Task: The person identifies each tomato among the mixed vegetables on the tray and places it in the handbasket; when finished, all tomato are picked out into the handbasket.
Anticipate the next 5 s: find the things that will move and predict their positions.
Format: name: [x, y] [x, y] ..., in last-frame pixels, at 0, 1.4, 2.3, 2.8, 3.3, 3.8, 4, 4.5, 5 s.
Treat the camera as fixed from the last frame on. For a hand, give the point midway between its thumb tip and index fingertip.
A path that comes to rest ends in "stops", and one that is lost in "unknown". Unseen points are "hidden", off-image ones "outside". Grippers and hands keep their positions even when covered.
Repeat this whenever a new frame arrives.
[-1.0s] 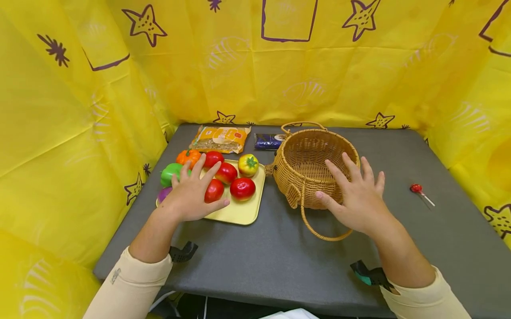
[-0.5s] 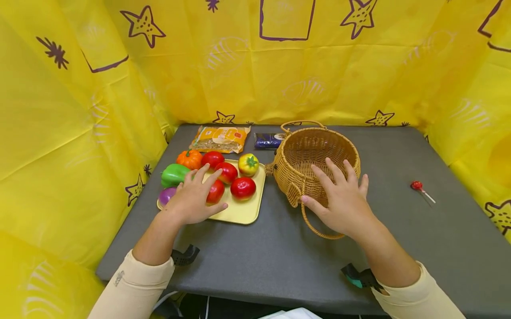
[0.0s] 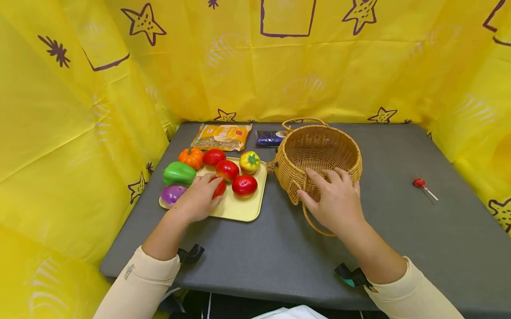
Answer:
red tomato: [216, 187] [211, 181] [263, 149] [297, 140] [315, 146] [320, 167] [320, 167] hidden hidden
left hand: [219, 189] [211, 180] [264, 149] [299, 139] [317, 146] [317, 146] [308, 145] [266, 156] [252, 177]
right hand: [301, 182] [325, 181] stops

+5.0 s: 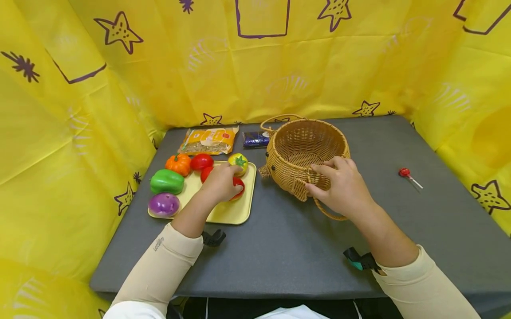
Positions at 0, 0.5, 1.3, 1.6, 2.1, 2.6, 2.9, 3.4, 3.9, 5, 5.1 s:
red tomato: [236, 188] [234, 188] [242, 176] [249, 167] [262, 146] [285, 140] [295, 146] [289, 155] stops
left hand: [239, 179] [236, 188] [245, 176] [252, 167] [265, 145] [288, 139] [298, 145] [300, 151] [275, 152] [217, 176] [215, 177]

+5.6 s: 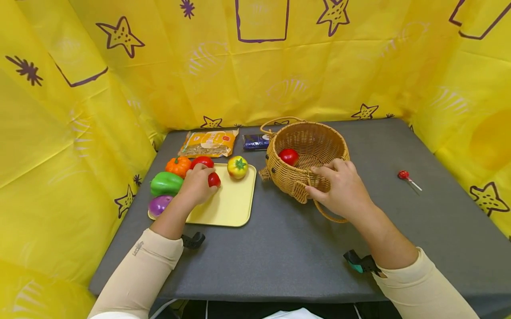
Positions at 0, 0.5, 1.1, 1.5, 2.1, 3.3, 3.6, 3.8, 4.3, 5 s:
red tomato: [212, 179] [214, 175] [230, 159] [255, 146] [287, 141] hidden hidden hidden hidden hidden
left hand: [211, 179] [214, 174] [231, 158] [255, 146] [290, 143] [260, 147] [247, 154] [244, 159] [240, 165] [242, 163]

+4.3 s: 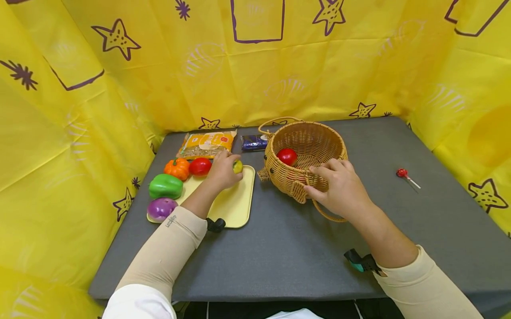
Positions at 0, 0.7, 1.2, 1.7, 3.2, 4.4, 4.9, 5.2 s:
yellow-topped tomato with green stem: [236, 166] [238, 164] [251, 157] [264, 148] hidden hidden hidden hidden
left hand: [238, 166] [240, 164] [253, 156] [266, 147] [276, 147] [206, 162] stops

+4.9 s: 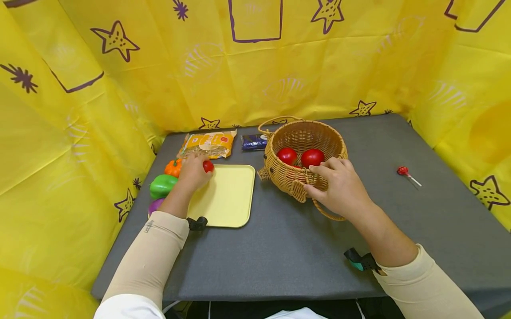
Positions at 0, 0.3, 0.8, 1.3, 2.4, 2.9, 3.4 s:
red tomato: [206, 166] [207, 166] [218, 157] [245, 142] [294, 156] [281, 158] [281, 158]
left hand: [206, 166] [206, 166] [219, 157] [246, 142] [298, 147] [281, 152] [240, 169]

